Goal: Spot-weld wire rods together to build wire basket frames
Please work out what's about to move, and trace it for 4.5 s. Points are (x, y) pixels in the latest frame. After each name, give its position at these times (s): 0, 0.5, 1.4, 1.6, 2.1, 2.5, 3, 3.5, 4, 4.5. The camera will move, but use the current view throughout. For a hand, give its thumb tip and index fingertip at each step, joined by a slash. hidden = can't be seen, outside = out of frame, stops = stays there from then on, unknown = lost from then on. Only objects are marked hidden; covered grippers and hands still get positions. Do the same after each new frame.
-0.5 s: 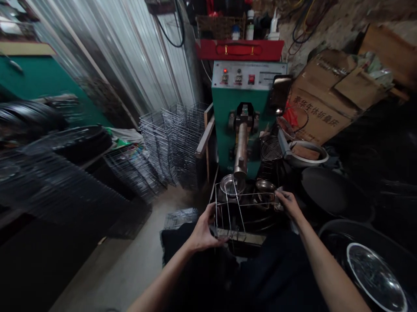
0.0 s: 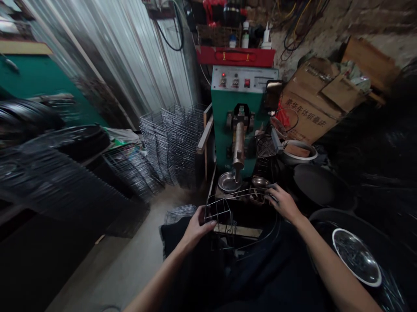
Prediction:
wire basket frame: (238, 215) (235, 196) (240, 187) (239, 186) (237, 186) (237, 185) (239, 210) (232, 225) (230, 220) (235, 204)
left hand: (216, 220)/(212, 207) (222, 219)/(213, 193) (226, 204)/(219, 181) (226, 204)/(219, 181) (227, 203)/(219, 181) (225, 203)/(220, 181) (215, 216)/(208, 204) (196, 288)/(202, 209) (216, 254)/(201, 210) (229, 238)/(215, 200)
right hand: (267, 197)/(265, 194) (261, 185)/(258, 183) (268, 177)/(260, 173) (266, 177)/(260, 173) (265, 177)/(261, 176) (266, 177)/(262, 176) (271, 194)/(268, 193) unknown

